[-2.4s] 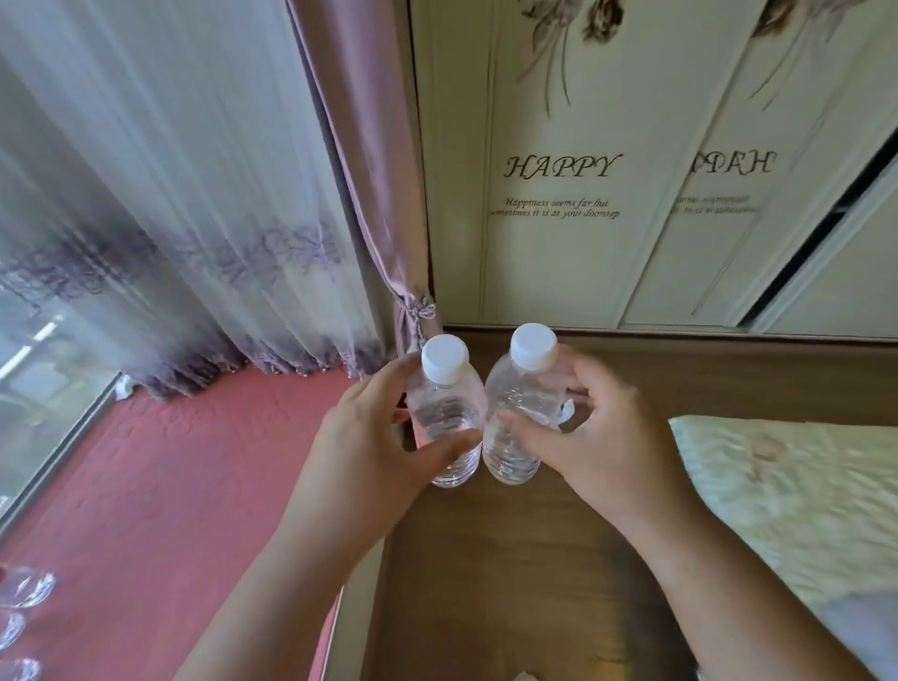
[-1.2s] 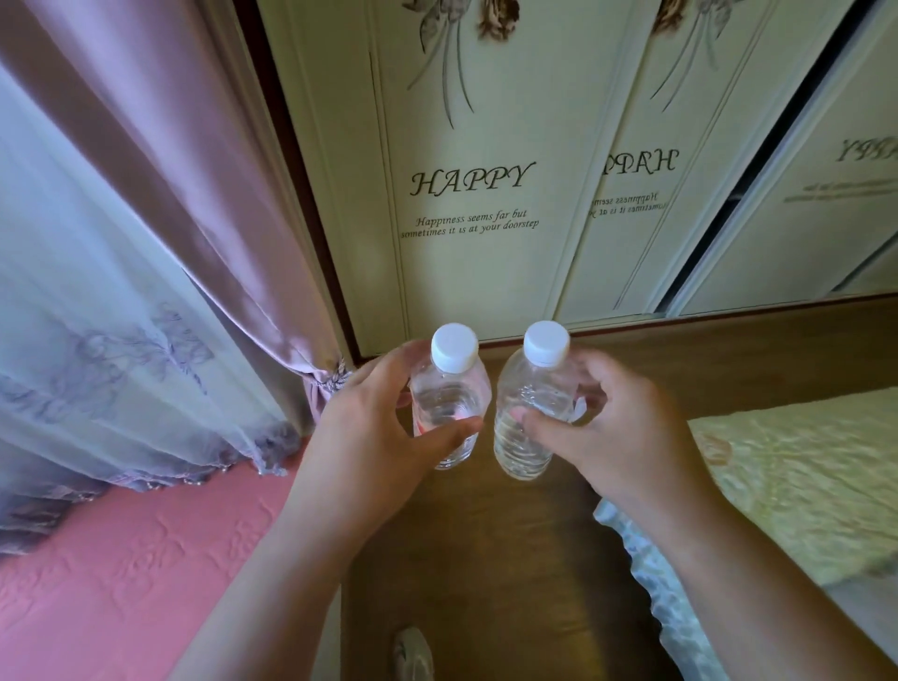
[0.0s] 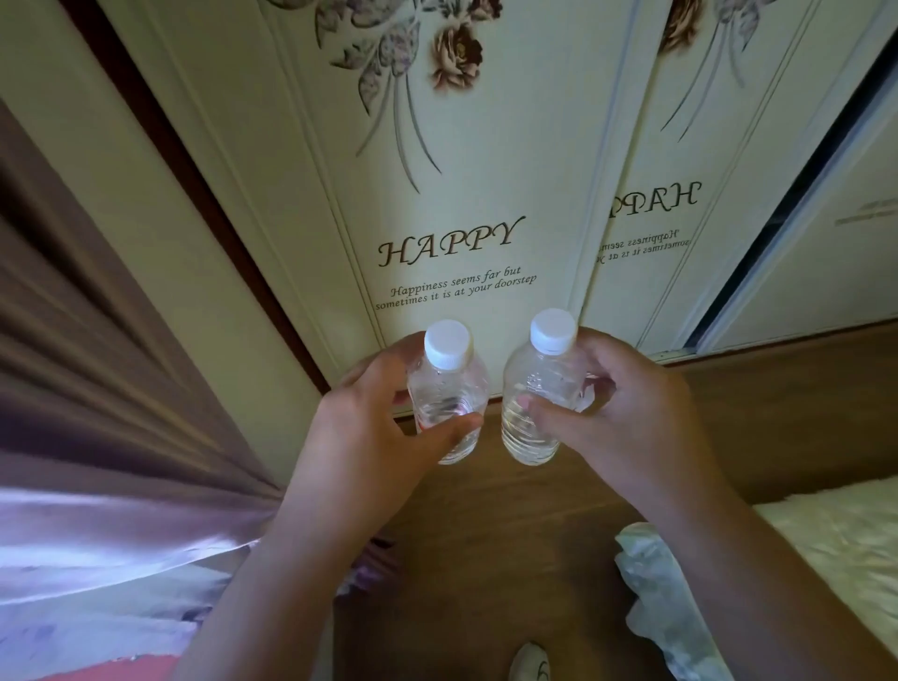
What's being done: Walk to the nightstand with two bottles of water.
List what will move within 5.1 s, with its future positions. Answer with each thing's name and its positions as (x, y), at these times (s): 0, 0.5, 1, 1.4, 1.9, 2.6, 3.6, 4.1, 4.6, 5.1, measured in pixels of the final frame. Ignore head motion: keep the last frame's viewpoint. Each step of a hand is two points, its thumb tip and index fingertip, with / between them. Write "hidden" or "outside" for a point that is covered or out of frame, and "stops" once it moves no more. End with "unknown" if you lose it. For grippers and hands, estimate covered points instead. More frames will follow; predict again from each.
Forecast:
clear water bottle with white cap: (448, 393) (539, 304) (544, 210) (564, 200) (653, 164) (781, 168) (872, 126) outside outside outside
clear water bottle with white cap: (542, 389) (616, 308) (602, 230) (615, 231) (701, 196) (831, 195) outside outside outside outside
left hand: (481, 430)/(441, 340) (564, 334)/(537, 269) (551, 232)/(552, 184) (569, 218)/(581, 177) (657, 182)/(668, 142) (783, 185)/(804, 149) (867, 137)/(897, 112) outside outside outside
right hand: (523, 405)/(549, 340) (597, 313)/(625, 269) (582, 236)/(627, 202) (597, 232)/(646, 208) (684, 193)/(733, 173) (813, 188)/(883, 174) outside outside outside outside

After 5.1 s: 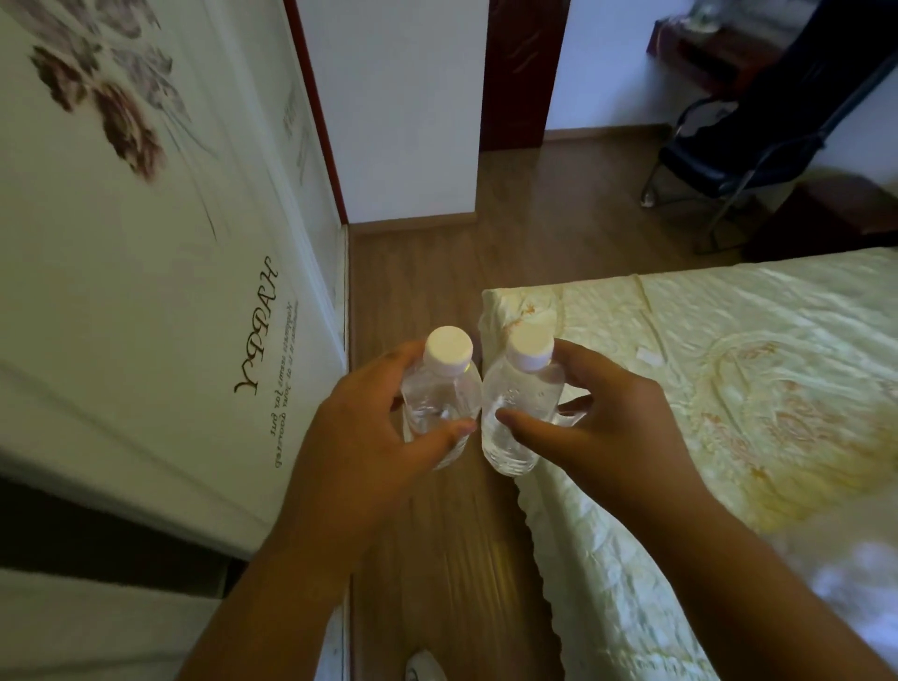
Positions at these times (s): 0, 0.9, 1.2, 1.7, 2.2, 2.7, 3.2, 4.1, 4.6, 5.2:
clear water bottle with white cap: (442, 399) (436, 222) (438, 199) (412, 165) (367, 123) (350, 109) (380, 68) (414, 46) (428, 29) (468, 0)
clear water bottle with white cap: (519, 399) (483, 215) (488, 189) (459, 157) (402, 125) (382, 105) (408, 60) (437, 40) (447, 31) (488, 5)
left hand: (474, 431)/(434, 348) (458, 237)/(426, 193) (456, 210)/(426, 175) (424, 176)/(405, 143) (380, 127)/(365, 103) (363, 109)/(347, 94) (392, 69)/(373, 53) (421, 45)/(414, 36) (432, 30)/(433, 17) outside
right hand: (502, 418)/(530, 336) (472, 220)/(482, 183) (480, 190)/(487, 160) (448, 156)/(461, 133) (393, 126)/(410, 105) (374, 104)/(385, 90) (402, 58)/(408, 46) (430, 39)/(443, 30) (439, 30)/(459, 19) (480, 1)/outside

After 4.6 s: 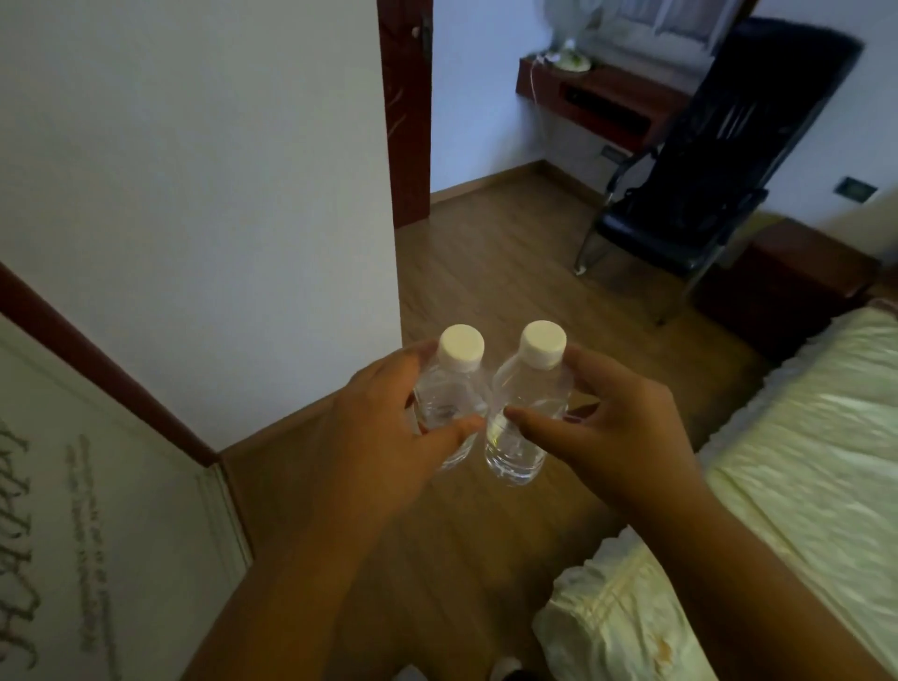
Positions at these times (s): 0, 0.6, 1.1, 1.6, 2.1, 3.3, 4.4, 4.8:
clear water bottle with white cap: (452, 397) (525, 260) (614, 185) (651, 146) (649, 130) (795, 140) (845, 107) outside
clear water bottle with white cap: (528, 403) (583, 266) (664, 200) (696, 165) (684, 145) (839, 149) (883, 116) outside
left hand: (482, 417)/(442, 338) (555, 269)/(518, 214) (640, 197)/(615, 144) (660, 163)/(665, 116) (653, 145)/(670, 105) (800, 152)/(811, 121) (847, 117)/(864, 93) outside
right hand: (512, 417)/(539, 343) (572, 268)/(598, 222) (652, 202)/(685, 161) (682, 162)/(723, 136) (672, 143)/(711, 126) (828, 144)/(865, 133) (873, 113)/outside outside

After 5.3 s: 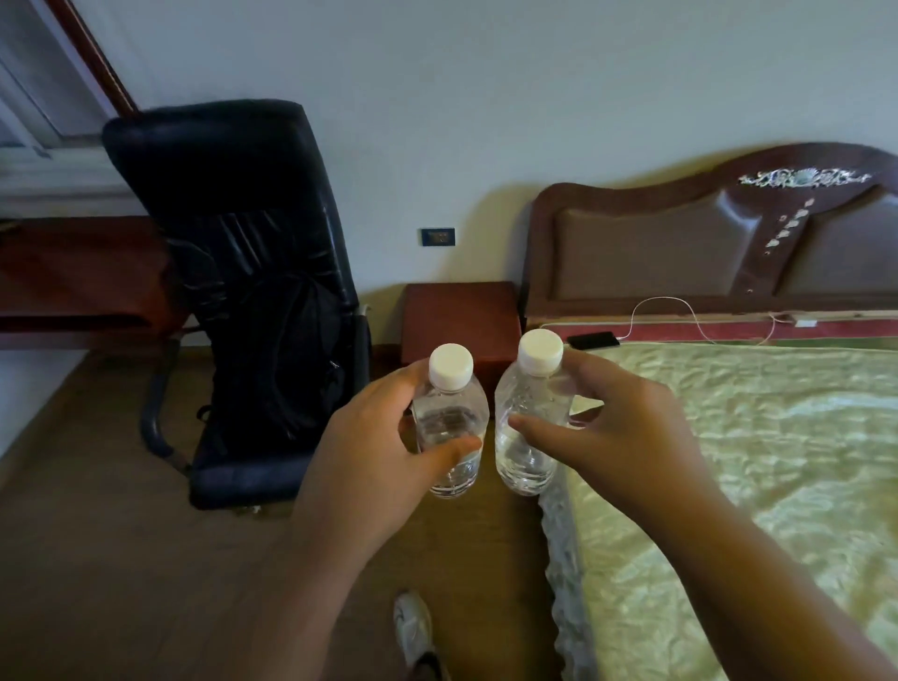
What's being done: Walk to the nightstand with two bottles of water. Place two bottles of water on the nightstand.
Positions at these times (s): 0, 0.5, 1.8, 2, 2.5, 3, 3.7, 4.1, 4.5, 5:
clear water bottle with white cap: (450, 420) (379, 275) (453, 162) (451, 163) (439, 152) (443, 160) (457, 206) (466, 231) (472, 244) (481, 256)
clear water bottle with white cap: (532, 413) (441, 272) (494, 153) (489, 153) (468, 146) (472, 156) (487, 206) (489, 233) (489, 246) (494, 257)
left hand: (478, 445)/(449, 361) (404, 301)/(386, 239) (466, 177)/(448, 148) (461, 177)/(448, 149) (449, 165)/(443, 141) (451, 170)/(445, 147) (463, 214)/(456, 199) (471, 237)/(466, 226) (474, 249)/(470, 240) (483, 262)/(480, 254)
right hand: (517, 424)/(542, 343) (431, 286)/(463, 233) (487, 161)/(496, 136) (483, 163)/(491, 138) (462, 154)/(475, 135) (466, 162)/(476, 145) (484, 209)/(489, 198) (489, 237)/(492, 228) (489, 244)/(491, 243) (497, 258)/(497, 253)

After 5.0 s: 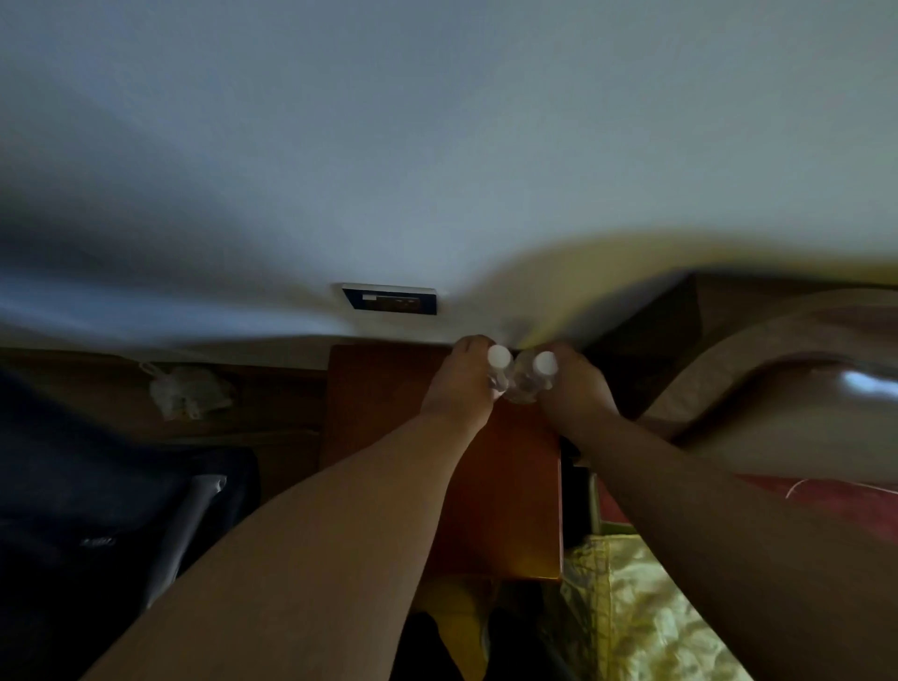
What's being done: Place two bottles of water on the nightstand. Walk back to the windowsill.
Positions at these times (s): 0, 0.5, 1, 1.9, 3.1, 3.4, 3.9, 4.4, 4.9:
clear water bottle with white cap: (498, 371) (498, 372) (476, 409) (476, 409) hidden hidden hidden hidden hidden
clear water bottle with white cap: (532, 376) (539, 379) (536, 414) (536, 414) hidden hidden hidden hidden hidden
left hand: (502, 388)/(496, 360) (509, 376)/(481, 317) unknown

